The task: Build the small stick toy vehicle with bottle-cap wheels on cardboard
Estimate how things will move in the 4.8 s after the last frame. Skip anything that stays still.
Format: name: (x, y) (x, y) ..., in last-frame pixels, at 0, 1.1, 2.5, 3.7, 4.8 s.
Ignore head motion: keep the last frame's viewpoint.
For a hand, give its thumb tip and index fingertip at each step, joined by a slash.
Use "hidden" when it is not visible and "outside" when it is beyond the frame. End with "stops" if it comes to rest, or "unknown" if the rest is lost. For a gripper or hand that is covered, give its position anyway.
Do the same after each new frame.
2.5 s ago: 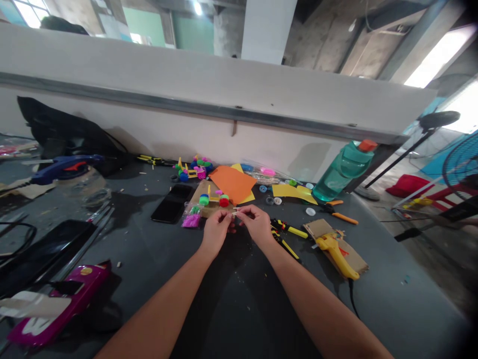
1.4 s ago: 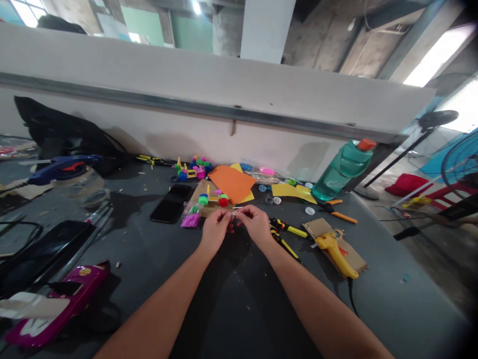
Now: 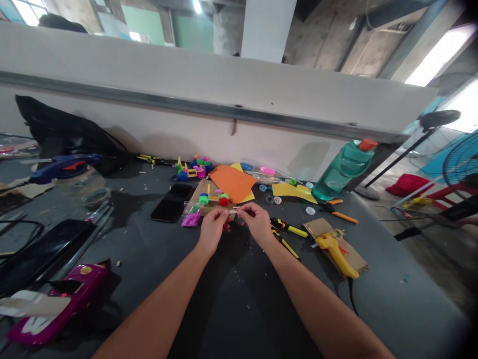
left hand: (230, 211)/(229, 218) (227, 211)/(227, 212) (228, 214)/(231, 212) (209, 206)/(213, 202) (222, 215)/(222, 215)

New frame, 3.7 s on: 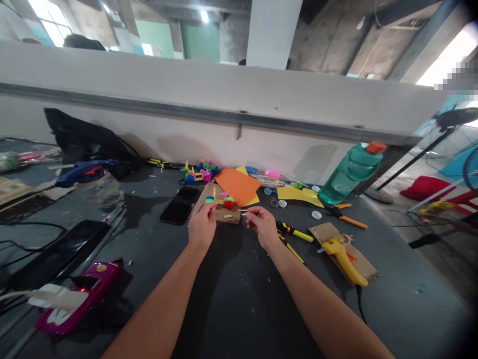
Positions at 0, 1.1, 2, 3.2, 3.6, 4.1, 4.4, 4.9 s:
yellow hot glue gun: (342, 258) (342, 258) (342, 258) hidden (270, 247) stops
small white stick piece: (244, 212) (234, 213) (239, 215) (245, 217) (244, 219) stops
left hand: (215, 209)/(219, 205) (227, 217)/(227, 217) (235, 218)/(238, 221) (243, 220)/(244, 225) (244, 221)/(243, 227) stops
right hand: (247, 213)/(248, 212) (242, 216)/(237, 213) (245, 214)/(242, 217) unknown

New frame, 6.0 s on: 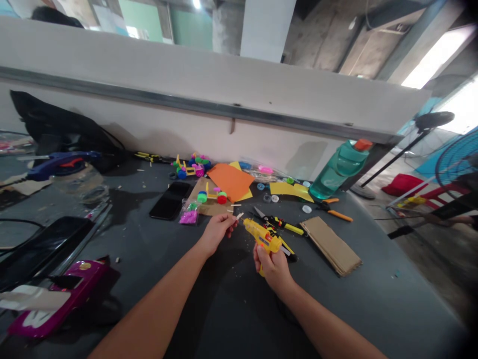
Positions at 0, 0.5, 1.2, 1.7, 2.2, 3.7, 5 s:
yellow hot glue gun: (264, 237) (266, 236) (266, 235) (267, 236) hidden (332, 255) (332, 255)
small white stick piece: (239, 216) (239, 216) (239, 216) (238, 215) (218, 202) (230, 211) (239, 218)
left hand: (238, 217)/(237, 225) (238, 218)/(237, 225) (238, 218)/(237, 225) (238, 217)/(236, 225) (220, 206)/(220, 209) (229, 212)/(229, 219) (237, 219)/(235, 225)

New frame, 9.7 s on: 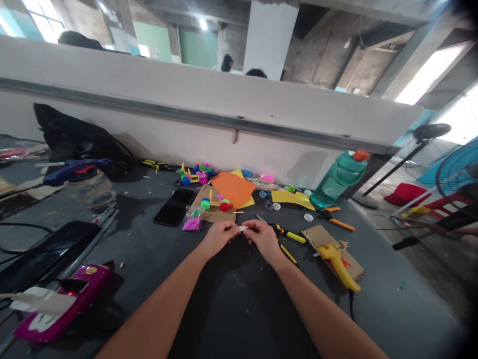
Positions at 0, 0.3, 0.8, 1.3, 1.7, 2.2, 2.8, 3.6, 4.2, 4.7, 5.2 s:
left hand: (241, 228)/(238, 236) (241, 228)/(238, 235) (240, 226)/(239, 233) (240, 225)/(238, 232) (239, 223)/(240, 230) (232, 222)/(233, 229) (234, 220)/(234, 230) (233, 219)/(231, 230) (231, 216)/(229, 232) (207, 208)/(207, 216) (231, 215)/(232, 224)

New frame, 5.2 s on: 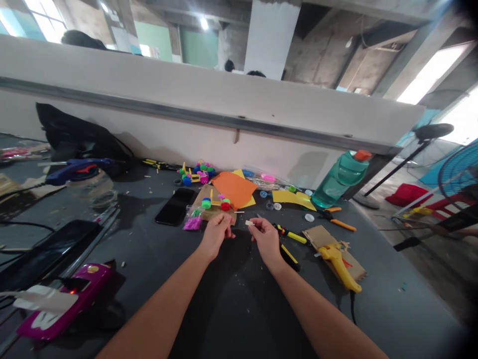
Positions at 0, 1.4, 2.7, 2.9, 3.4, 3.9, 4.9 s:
left hand: (232, 215)/(233, 223) (235, 217)/(231, 223) (240, 223)/(241, 225) stops

